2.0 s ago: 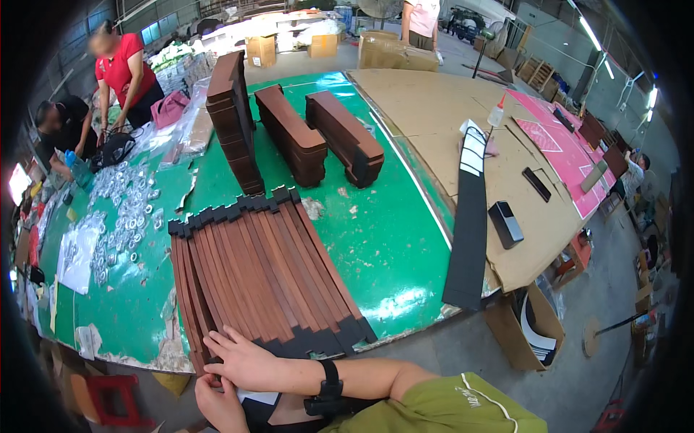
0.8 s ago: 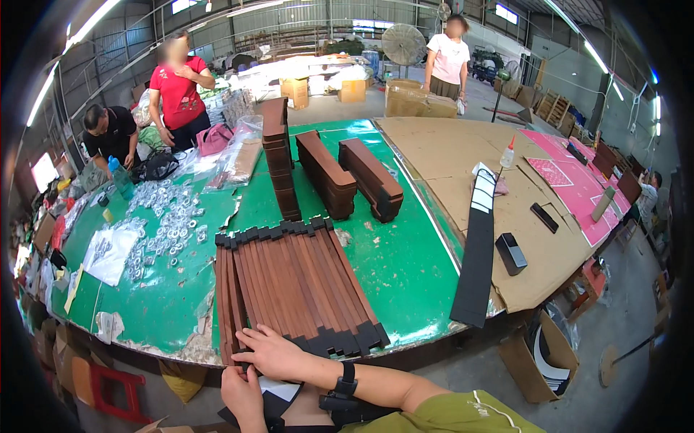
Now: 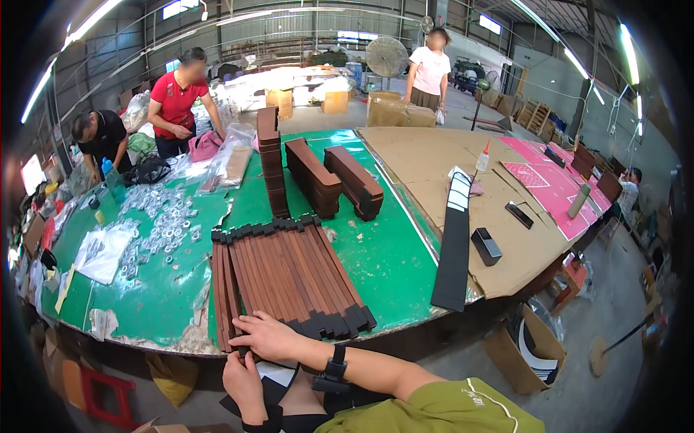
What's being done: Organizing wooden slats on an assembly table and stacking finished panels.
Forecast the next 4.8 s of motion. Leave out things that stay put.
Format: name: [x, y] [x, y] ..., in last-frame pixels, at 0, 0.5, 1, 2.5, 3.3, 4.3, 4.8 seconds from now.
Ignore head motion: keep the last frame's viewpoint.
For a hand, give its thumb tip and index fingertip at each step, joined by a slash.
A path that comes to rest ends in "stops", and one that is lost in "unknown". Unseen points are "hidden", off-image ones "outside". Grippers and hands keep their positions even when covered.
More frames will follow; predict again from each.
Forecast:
left hand: [248, 355]/[240, 358] [247, 352]/[240, 353] [249, 352]/[242, 355] [266, 363]/[247, 350] [258, 356]/[247, 348] [267, 356]/[259, 351] [282, 356]/[271, 348]
right hand: [252, 350]/[232, 341] [251, 343]/[233, 338] [248, 345]/[230, 327] [251, 353]/[243, 331] [249, 348]/[243, 329] [250, 352]/[240, 328] [265, 342]/[261, 321]

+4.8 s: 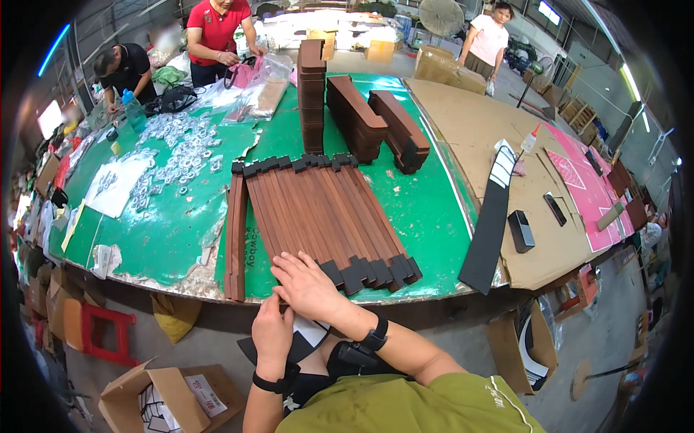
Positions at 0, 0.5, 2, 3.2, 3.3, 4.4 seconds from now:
black and white adhesive pad sheet, mostly peeled: [306, 336] [306, 336] [275, 346] [284, 335] stops
left hand: [292, 308]/[282, 298] [246, 319]/[234, 309] [261, 327]/[254, 316] [247, 319]/[240, 317] [249, 318]/[242, 317] [257, 299]/[247, 303]
right hand: [277, 291]/[275, 267] [275, 361]/[266, 340] [283, 352]/[279, 339] [257, 302]/[240, 264] [258, 303]/[241, 266] [264, 294]/[249, 258]

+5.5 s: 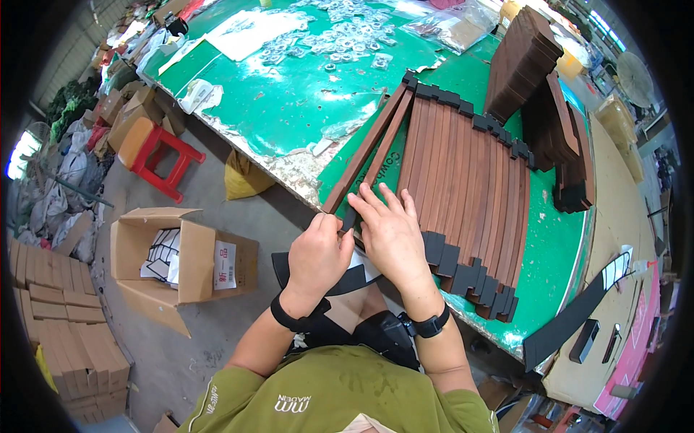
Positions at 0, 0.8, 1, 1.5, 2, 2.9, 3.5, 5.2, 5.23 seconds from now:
black and white adhesive pad sheet, mostly peeled: [349, 271] [349, 271] [349, 271] [320, 256] [337, 262] stops
brown wooden slat: [365, 146] [365, 146] [365, 146] [365, 146] [365, 146] [373, 141] [375, 141] [373, 135] [373, 134]
left hand: [348, 234]/[338, 228] [333, 237]/[321, 230] [322, 232]/[312, 229] [308, 223]/[300, 223] [330, 246]/[321, 228] [340, 215]/[328, 210] [337, 215]/[328, 208] [329, 209]/[314, 206] [328, 209]/[313, 206]
right hand: [367, 225]/[357, 195] [359, 238]/[346, 210] [360, 239]/[354, 213] [327, 277]/[325, 267] [350, 231]/[352, 219] [361, 212]/[366, 168] [356, 214]/[362, 173] [339, 211]/[334, 184] [339, 211]/[334, 184]

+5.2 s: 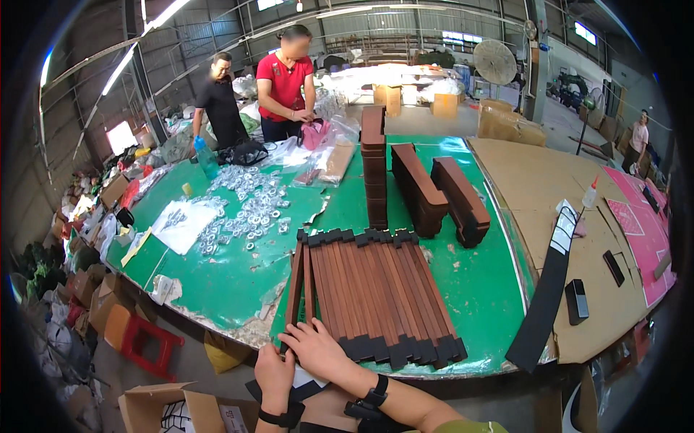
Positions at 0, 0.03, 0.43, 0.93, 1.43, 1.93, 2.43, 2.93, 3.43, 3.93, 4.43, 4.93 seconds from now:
black and white adhesive pad sheet, mostly peeled: [306, 383] [306, 383] [306, 383] [306, 383] [306, 383] [295, 392] [339, 393] [541, 289] [502, 298] [495, 291] [489, 282] [481, 281]
left hand: [290, 351]/[278, 353] [289, 351]/[277, 353] [290, 351]/[280, 356] [291, 357]/[280, 356] [288, 360]/[272, 352] [258, 370]/[248, 368] [313, 398]/[299, 399] unknown
right hand: [295, 349]/[284, 333] [295, 350]/[283, 333] [297, 348]/[284, 331] [296, 350]/[285, 334] [299, 348]/[286, 331] [334, 394]/[329, 387] [353, 401]/[345, 378] [548, 283]/[566, 262] [511, 302]/[515, 279] [504, 301]/[516, 281] [494, 311]/[496, 297] [470, 310]/[469, 300]

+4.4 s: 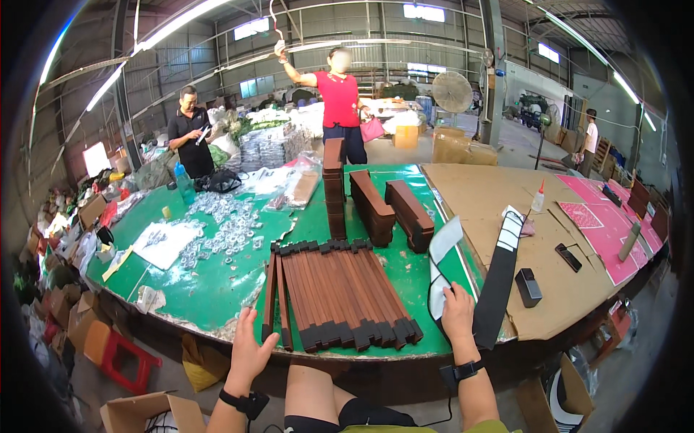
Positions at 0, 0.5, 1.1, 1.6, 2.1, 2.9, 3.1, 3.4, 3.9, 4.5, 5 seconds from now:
row of brown wooden slats with black ends: [340, 292] [340, 292] [340, 294] [321, 302] stops
brown wooden slat: hidden hidden hidden hidden [376, 310] [404, 305] [412, 301] [416, 306] [450, 337] [586, 351] [499, 315]
left hand: [275, 337]/[254, 312] [272, 315]/[253, 301] [286, 323]/[276, 307] [276, 332]/[261, 311] [313, 372]/[303, 335] [388, 373]/[388, 346] [385, 372]/[388, 350] [381, 377]/[385, 351] outside/[319, 422] outside outside/[335, 423]
right hand: [447, 302]/[447, 289] [423, 301]/[420, 292] [391, 315]/[394, 295] [365, 346]/[377, 318] [375, 336]/[377, 321] [405, 319]/[405, 309] [420, 315]/[419, 304] [434, 332]/[434, 313] [477, 372]/[479, 347] [598, 392]/[606, 361] [492, 328]/[512, 305]

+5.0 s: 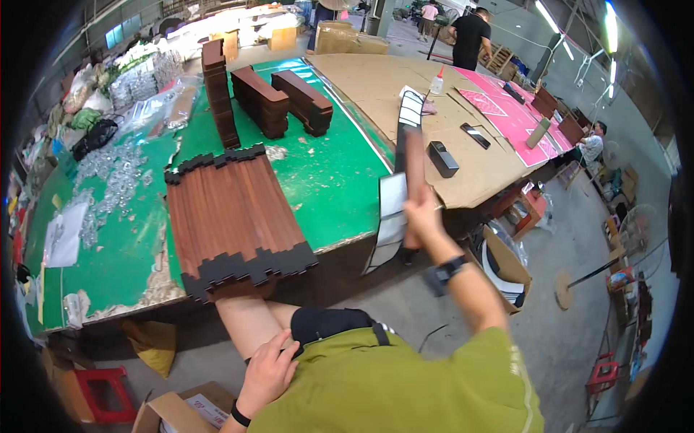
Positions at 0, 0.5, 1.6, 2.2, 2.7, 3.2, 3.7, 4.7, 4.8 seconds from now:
row of brown wooden slats with black ends: [233, 220] [233, 220] [233, 220] [233, 220] [233, 220] [223, 225] [223, 226] [233, 254] [233, 254]
black and white adhesive pad sheet, mostly peeled: [389, 219] [389, 219] [352, 178] [311, 144] [356, 147] [353, 127] [367, 130] stops
brown wooden slat: [414, 189] [367, 184] [365, 206] [373, 115] [376, 138] [365, 119] [324, 157] [290, 211] [290, 205]
brown wooden slat: [177, 233] [177, 233] [177, 233] [177, 233] [177, 233] [169, 241] [172, 244] [184, 264] [185, 266]
brown wooden slat: [183, 232] [183, 232] [183, 232] [183, 232] [183, 232] [176, 233] [176, 239] [185, 261] [185, 262]
left hand: [298, 368]/[298, 349] [336, 267]/[328, 266] [319, 213]/[324, 195] [282, 219]/[255, 178] [179, 277]/[160, 258] [188, 263]/[168, 245] [186, 260]/[166, 244] [197, 275]/[172, 249] [195, 273]/[171, 249]
right hand: [410, 203]/[425, 179] [369, 206]/[373, 179] [387, 238]/[369, 213] [369, 162]/[389, 121] [374, 152]/[385, 129] [376, 147]/[380, 118] [334, 198]/[329, 166] [323, 239]/[304, 216] [324, 229]/[305, 205]

